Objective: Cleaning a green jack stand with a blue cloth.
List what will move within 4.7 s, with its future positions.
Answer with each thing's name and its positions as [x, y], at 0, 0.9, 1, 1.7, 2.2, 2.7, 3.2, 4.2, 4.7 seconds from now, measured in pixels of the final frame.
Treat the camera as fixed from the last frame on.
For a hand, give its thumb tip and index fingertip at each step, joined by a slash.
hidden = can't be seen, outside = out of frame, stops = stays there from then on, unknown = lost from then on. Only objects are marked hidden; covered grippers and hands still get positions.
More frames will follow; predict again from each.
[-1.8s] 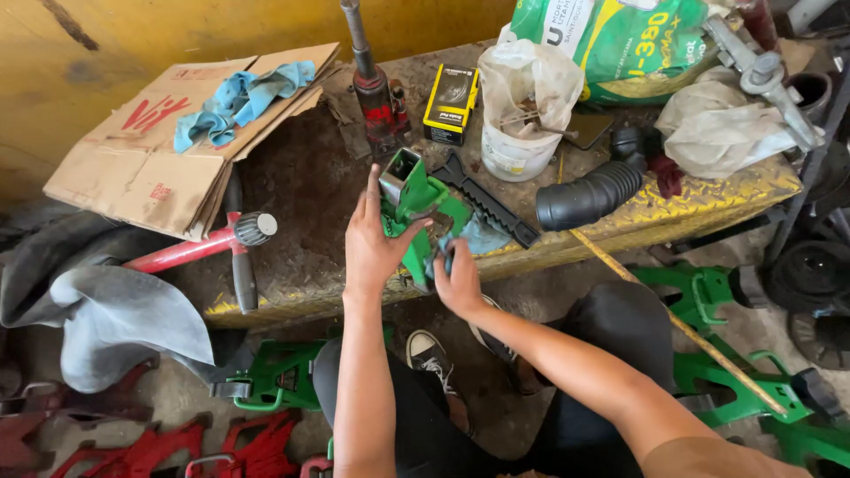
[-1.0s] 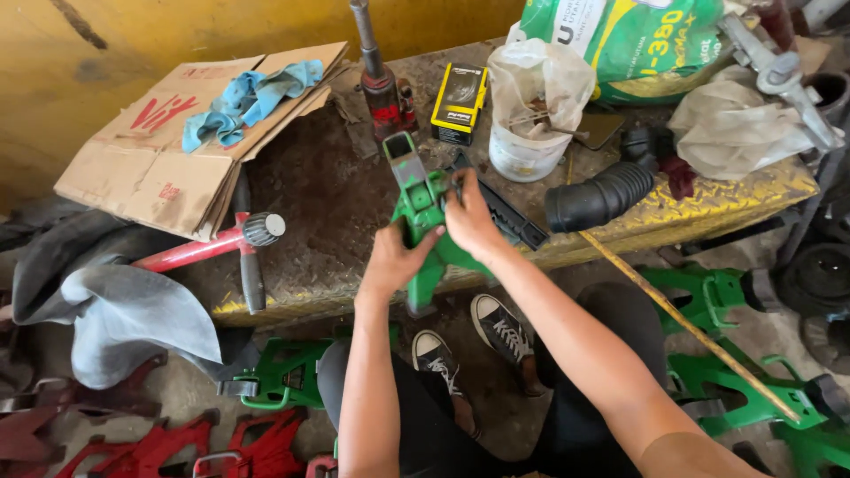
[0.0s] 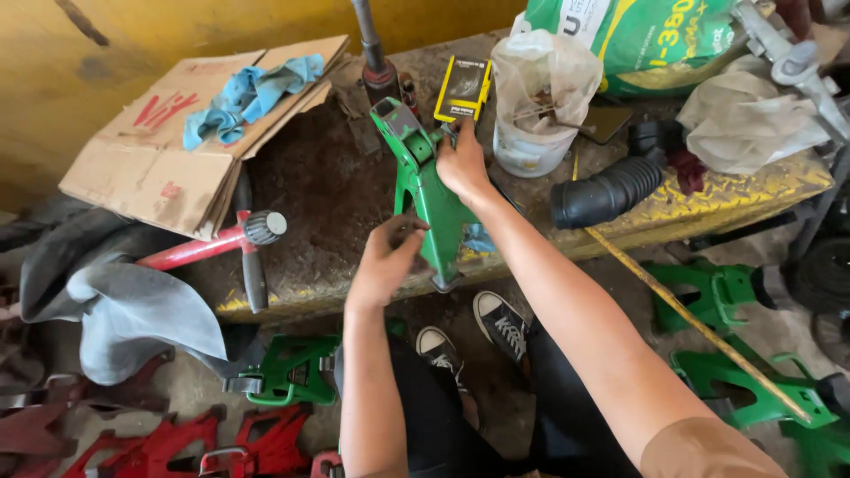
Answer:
green jack stand: [428, 197] [421, 194] [422, 196] [410, 195] [415, 192] [411, 199] stops
small blue cloth: [449, 134] [440, 133] [440, 132] [418, 185] [390, 239] [415, 195] [397, 205] [415, 270] [418, 173]
left hand: [422, 232]/[427, 228] [387, 169]/[385, 176] [391, 167]/[399, 164] [375, 163]/[390, 183] [373, 169]/[386, 187] [377, 176]/[382, 183] [380, 186]/[389, 198] [374, 180]/[380, 180] [376, 175]/[386, 195]
right hand: [447, 133]/[455, 122] [439, 131]/[444, 121] [436, 131]/[444, 121] [412, 207]/[419, 187] [400, 250]/[395, 236] [418, 236]/[416, 200] [425, 220]/[408, 206] [438, 282]/[431, 271] [433, 189]/[431, 174]

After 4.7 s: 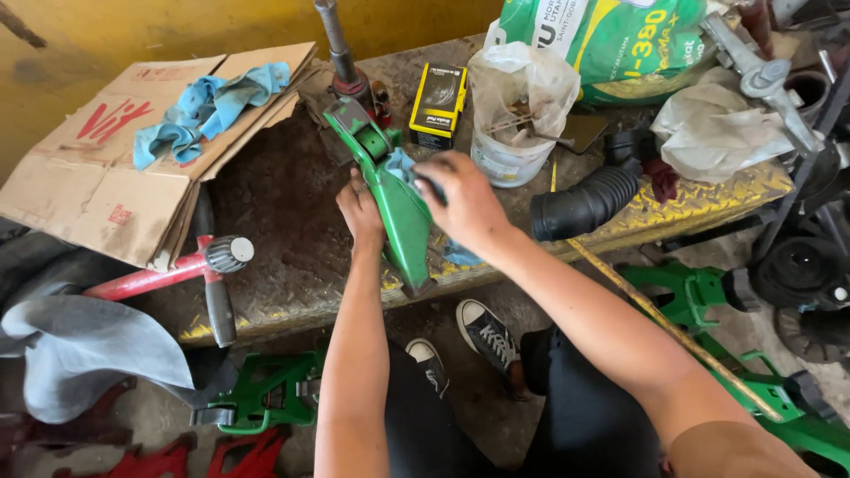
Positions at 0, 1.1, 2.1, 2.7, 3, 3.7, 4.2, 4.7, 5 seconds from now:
green jack stand: [393, 193] [395, 198] [392, 195] [393, 203] [401, 214] [428, 240] [436, 250] [445, 251] [451, 233]
small blue cloth: [404, 169] [480, 210] [455, 184] [383, 141] [374, 146] [424, 192] [422, 196] [422, 154] [434, 141]
left hand: [357, 171]/[368, 191] [354, 181]/[362, 182] [352, 180]/[361, 181] [355, 179]/[369, 192] [358, 172]/[379, 183] [405, 174]/[379, 138] [416, 197]/[406, 152] [435, 176]/[394, 156] [442, 163]/[405, 153]
right hand: [419, 185]/[417, 170] [479, 227]/[482, 214] [452, 185]/[453, 176] [400, 166]/[403, 135] [394, 176]/[384, 143] [429, 205]/[429, 186] [424, 198]/[422, 179] [437, 153]/[435, 140] [446, 143]/[440, 142]

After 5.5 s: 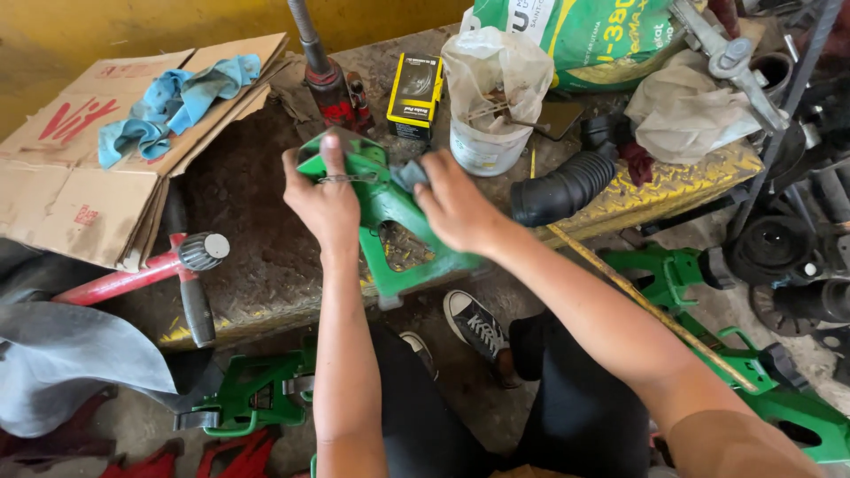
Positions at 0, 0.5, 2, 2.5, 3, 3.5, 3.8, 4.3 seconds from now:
green jack stand: [396, 212] [372, 205] [369, 163] [372, 173] [360, 175] [389, 174] [371, 200] [380, 208]
small blue cloth: [409, 174] [368, 184] [409, 247] [434, 157] [446, 139] [452, 133] [430, 186] hidden
left hand: [331, 136]/[324, 148] [299, 137]/[293, 153] [275, 142]/[269, 157] [278, 154]/[268, 163] [235, 183]/[253, 173] [297, 176]/[330, 154] [276, 173]/[307, 161] [260, 169]/[292, 156]
right hand: [415, 189]/[418, 171] [389, 198]/[368, 186] [435, 240]/[418, 239] [445, 175]/[438, 175] [449, 152]/[454, 139] [469, 142]/[479, 123] [442, 204]/[428, 184] [429, 248]/[418, 242]

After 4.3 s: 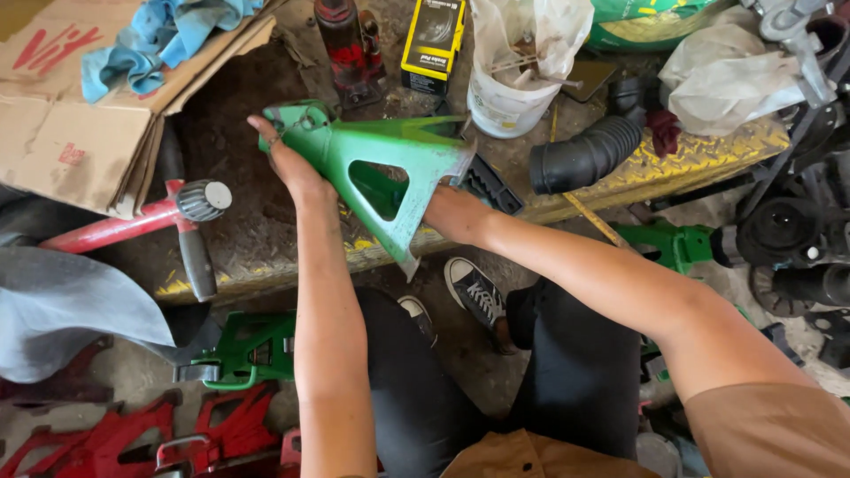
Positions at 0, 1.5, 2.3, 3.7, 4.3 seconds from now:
green jack stand: [380, 170] [387, 184] [386, 205] [357, 181] [360, 180]
left hand: [251, 120]/[286, 109] [251, 124]/[307, 120] [249, 130]/[297, 124] [207, 154]/[253, 139] [215, 160]/[248, 136]
right hand: [431, 215]/[418, 208] [420, 201]/[415, 181] [383, 214]/[371, 201] [430, 214]/[414, 209] [421, 216]/[396, 210]

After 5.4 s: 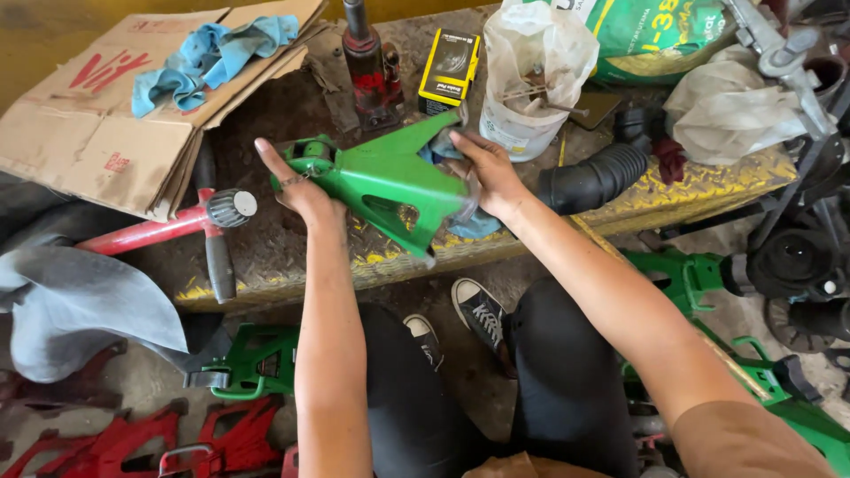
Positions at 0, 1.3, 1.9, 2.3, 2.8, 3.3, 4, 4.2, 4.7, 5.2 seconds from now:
green jack stand: [385, 179] [408, 158] [419, 163] [412, 161] [407, 172] [398, 170] [402, 172] [398, 174] [394, 168] [387, 159]
small blue cloth: [445, 149] [451, 156] hidden hidden hidden [502, 168] [486, 139] [480, 157] [469, 146] [467, 105]
left hand: [259, 145]/[293, 149] [311, 115]/[312, 142] [316, 116]/[310, 145] [301, 119]/[305, 144] [291, 122]/[303, 143] [280, 120]/[292, 134] [283, 123]/[294, 135] [281, 125]/[293, 133] [277, 125]/[290, 134] [271, 129]/[270, 154]
right hand: [456, 141]/[450, 133] [452, 138]/[451, 133] [457, 136]/[457, 137] [454, 145]/[469, 117] [457, 142]/[436, 145] [506, 157]/[484, 154] [505, 146]/[502, 134] [503, 184]/[497, 160] [488, 182]/[486, 162] [474, 148]/[479, 122]

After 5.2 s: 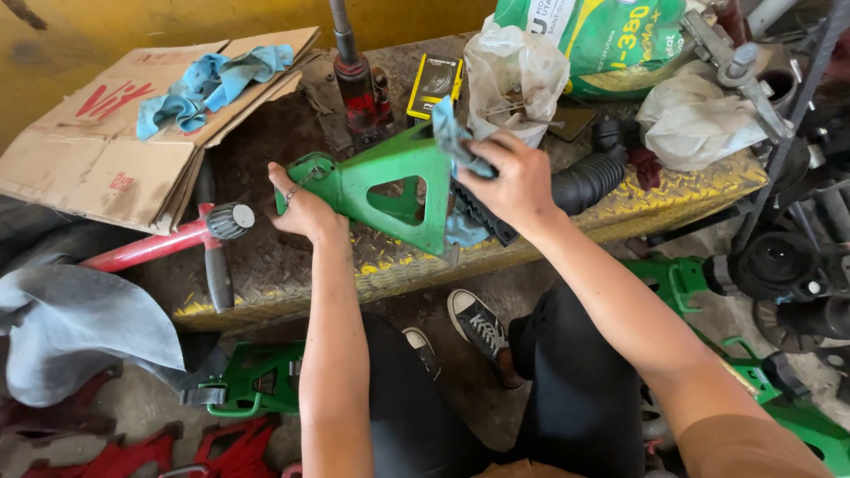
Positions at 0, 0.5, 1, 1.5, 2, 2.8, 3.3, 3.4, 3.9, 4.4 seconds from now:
green jack stand: [380, 189] [381, 184] [375, 178] [372, 176] [384, 191] [394, 198] [389, 200] [391, 198] [397, 210] [405, 216]
small blue cloth: [450, 135] [453, 136] [412, 209] [409, 225] [412, 150] [434, 140] [397, 151] [393, 157] [402, 156] [421, 185]
left hand: [271, 165]/[269, 188] [268, 164]/[269, 183] [265, 165]/[277, 177] [258, 164]/[278, 175] [290, 155]/[288, 183] [295, 157]/[293, 178] [346, 152]/[309, 168] [352, 153]/[313, 168] [373, 159]/[335, 169] [398, 159]/[360, 164]
right hand: [458, 174]/[462, 150] [459, 163]/[467, 142] [440, 218]/[436, 197] [439, 249]/[432, 235] [433, 174]/[427, 147] [450, 158]/[442, 148] [419, 175]/[410, 159] [420, 178]/[410, 161] [419, 161]/[413, 145] [422, 193]/[410, 173]

